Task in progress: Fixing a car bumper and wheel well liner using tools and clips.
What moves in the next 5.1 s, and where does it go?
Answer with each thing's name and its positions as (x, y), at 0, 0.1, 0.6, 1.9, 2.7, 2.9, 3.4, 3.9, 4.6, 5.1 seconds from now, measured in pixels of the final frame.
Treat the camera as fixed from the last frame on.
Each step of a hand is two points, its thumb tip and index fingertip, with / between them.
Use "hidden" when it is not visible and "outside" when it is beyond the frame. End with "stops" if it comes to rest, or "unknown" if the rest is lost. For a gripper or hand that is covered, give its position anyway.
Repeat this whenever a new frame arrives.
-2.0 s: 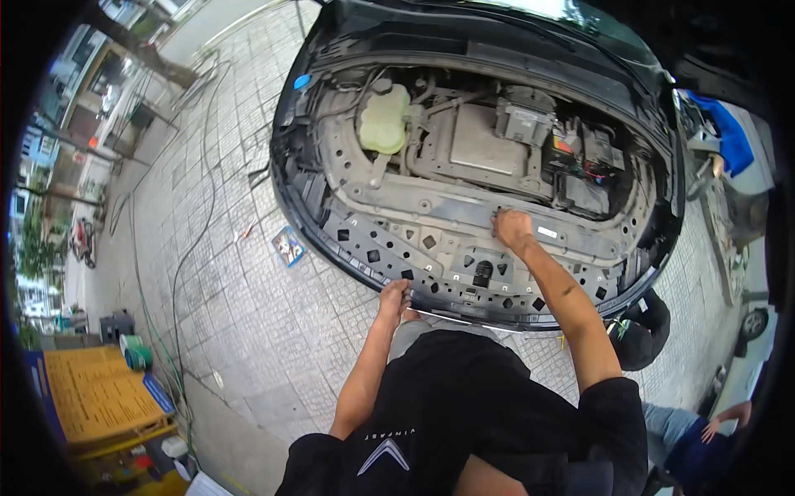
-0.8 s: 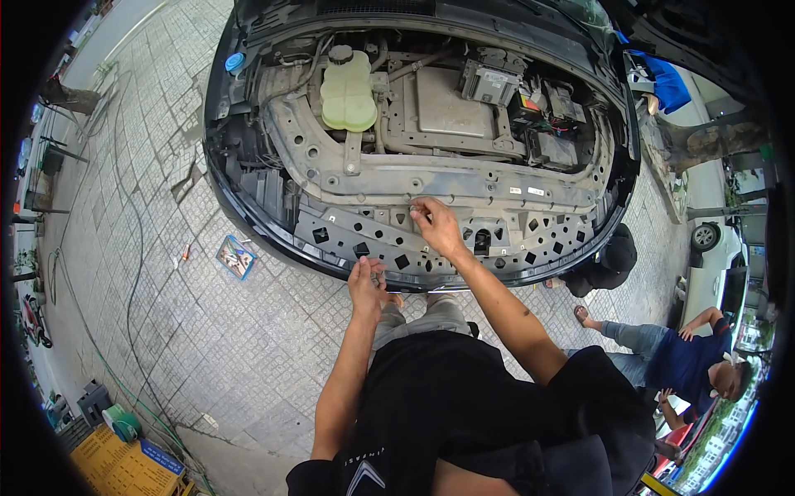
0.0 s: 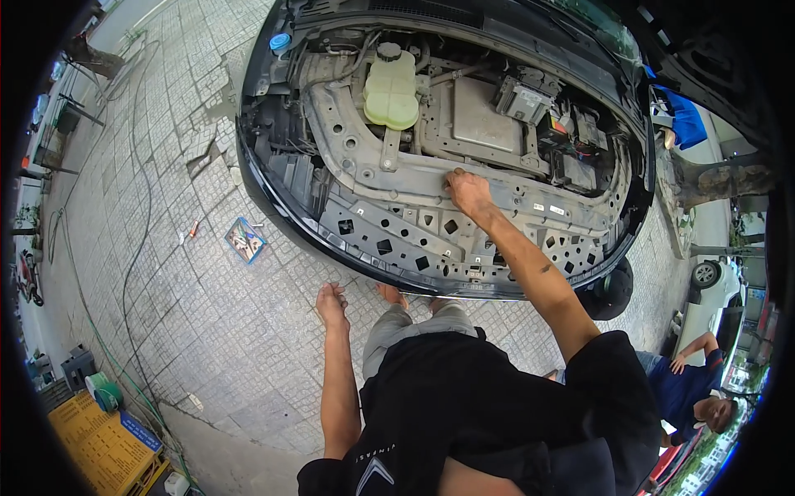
small metal bolt: hidden hidden hidden hidden (391, 267) (383, 258) (374, 182) (378, 178) (378, 173) (371, 169)
left hand: (324, 282)/(337, 284) (325, 281)/(338, 283) (327, 285)/(339, 286) (326, 279)/(335, 274) (377, 260)/(388, 264) (377, 249)/(389, 263) (283, 230)/(295, 241) (264, 249)/(273, 257) (268, 248)/(276, 256) (274, 263)/(278, 272)
right hand: (452, 188)/(452, 184) (450, 189)/(452, 184) (449, 186)/(458, 185) (446, 189)/(446, 182) (398, 273)/(395, 260) (391, 262)/(387, 253) (377, 183)/(378, 178) (379, 183)/(381, 181) (376, 180)/(382, 174) (370, 181)/(378, 174)

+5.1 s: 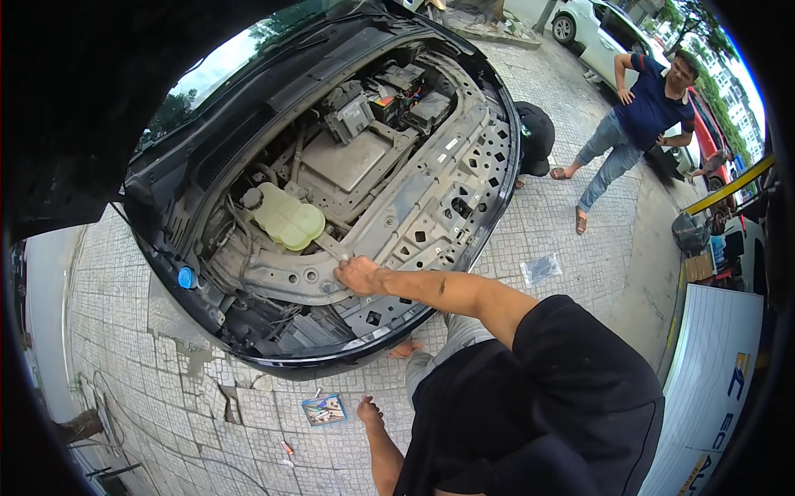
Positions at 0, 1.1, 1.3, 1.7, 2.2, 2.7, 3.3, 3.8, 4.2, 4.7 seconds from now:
small metal bolt: (338, 273) (325, 279) (321, 287) hidden hidden hidden hidden hidden hidden hidden
small metal bolt: hidden hidden hidden hidden (473, 185) (456, 149) (447, 151) (446, 150) (444, 154) (441, 154)
left hand: (363, 394)/(371, 395) (365, 358)/(370, 356) (383, 340)/(386, 337) (435, 257)/(429, 253) (473, 167)/(460, 174) (463, 158)/(428, 138) (466, 157)/(431, 140) (466, 158)/(431, 140) (462, 159)/(429, 139) (450, 150)/(429, 149)
right hand: (347, 279)/(345, 270) (332, 283)/(330, 279) (333, 293)/(328, 288) (453, 259)/(441, 254) (484, 174)/(478, 172) (466, 144)/(462, 140) (461, 147)/(456, 145) (463, 149)/(456, 145) (458, 154)/(452, 146) (451, 151)/(452, 148)

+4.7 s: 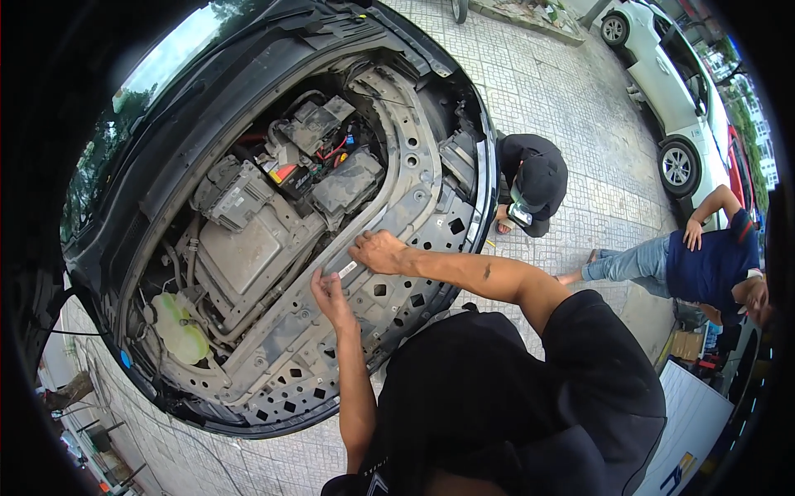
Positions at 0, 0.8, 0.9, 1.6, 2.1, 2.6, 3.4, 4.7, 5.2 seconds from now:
small metal bolt: (353, 250) hidden hidden hidden hidden (373, 253) hidden hidden hidden
small metal bolt: hidden (420, 220) (432, 200) (418, 195) (420, 195) (418, 193) (425, 184) (396, 185) hidden
left hand: (343, 274)/(320, 265) (409, 231)/(377, 214) (420, 222)/(387, 189) (423, 222)/(385, 180) (424, 221)/(387, 179) (432, 215)/(388, 176) (392, 231)/(356, 216) (333, 387)/(319, 381) (324, 370)/(305, 363)
right hand: (356, 261)/(362, 252) (419, 226)/(422, 221) (430, 208)/(432, 203) (425, 206)/(418, 200) (421, 199)/(426, 195) (421, 191)/(429, 185) (418, 175)/(432, 169) (399, 198)/(399, 196) (381, 197)/(381, 195)

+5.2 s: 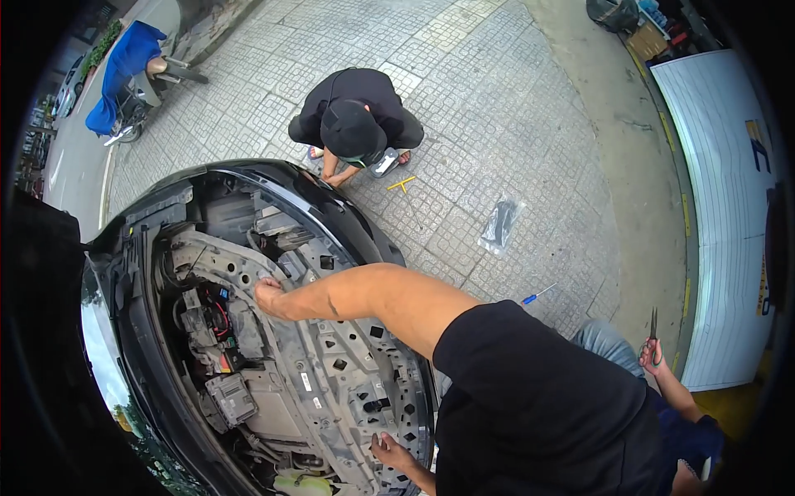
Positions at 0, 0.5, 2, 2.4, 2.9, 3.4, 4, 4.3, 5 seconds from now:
green-handled scissors: (653, 337) (653, 337) (385, 355) (298, 367) (279, 372) (293, 346) (290, 334) (298, 336) (234, 302)
left hand: (383, 434)/(374, 437) (377, 417)/(367, 419) (365, 397)/(344, 385) (283, 396)/(292, 390) (225, 301)/(222, 305) (241, 292)/(242, 290) (241, 291)/(241, 289) (238, 290)/(238, 289) (196, 267)/(204, 266)
right hand: (278, 301)/(277, 298) (278, 297)/(279, 295) (322, 413)/(330, 408) (310, 394)/(304, 383) (254, 374)/(269, 372) (265, 368)/(280, 362) (273, 373)/(286, 363) (274, 367)/(287, 357) (200, 312)/(223, 325)

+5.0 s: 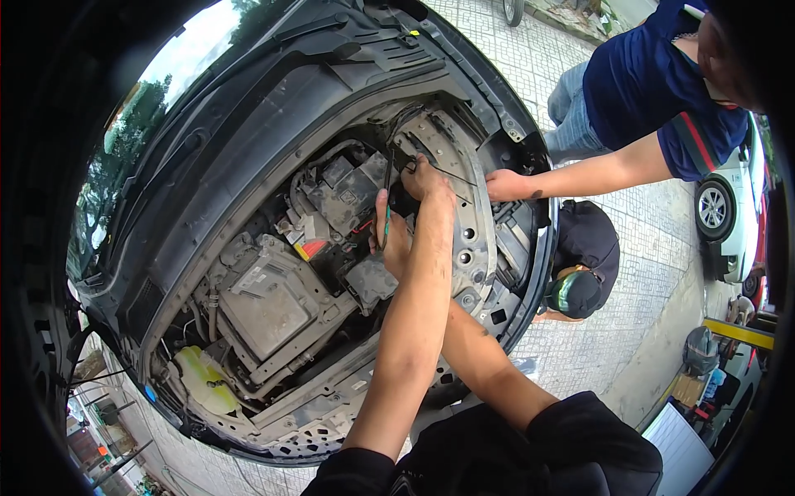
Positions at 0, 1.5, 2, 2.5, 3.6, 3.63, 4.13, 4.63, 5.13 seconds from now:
green-handled scissors: (388, 208) (347, 239) (334, 375) (400, 424) (537, 398) (538, 395) (512, 382) (504, 372) (504, 369)
left hand: (421, 151)/(423, 159) (402, 160)/(405, 167) (308, 361)/(314, 361) (322, 479)/(313, 475) (464, 490)/(462, 481) (459, 491)/(459, 483) (441, 476)/(430, 470) (442, 493)/(437, 486) (425, 478)/(421, 473)
right hand: (383, 193)/(380, 229) (398, 261)/(402, 267) (352, 391)/(355, 378) (413, 439)/(410, 414) (531, 405)/(539, 402) (532, 403)/(540, 403) (515, 386)/(518, 386) (493, 379)/(507, 381) (502, 376)/(508, 376)

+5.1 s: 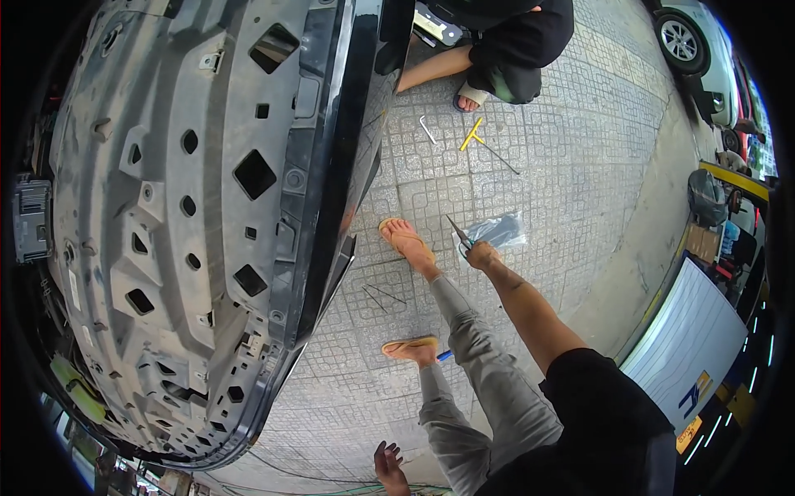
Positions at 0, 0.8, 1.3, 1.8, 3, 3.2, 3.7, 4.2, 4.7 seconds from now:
green-handled scissors: (462, 238) (458, 229) (446, 228) (446, 228) hidden hidden hidden hidden hidden
blue cardboard tool tray: (239, 406) (239, 406) (239, 406) (239, 406) (243, 395) stops
left hand: (388, 453)/(385, 442) (392, 407)/(388, 394) (403, 396)/(401, 394) (369, 454)/(369, 448) (240, 407)/(239, 406) (240, 404)/(238, 403) (248, 402)/(247, 400) (246, 400)/(244, 398) (250, 393)/(246, 392)
right hand: (465, 250)/(475, 248) (461, 251)/(467, 245) (476, 249)/(477, 249) (452, 272)/(458, 262) (240, 381)/(239, 380) (246, 380)/(244, 378) (243, 393)/(241, 393) (232, 397)/(233, 395) (232, 381)/(232, 378)

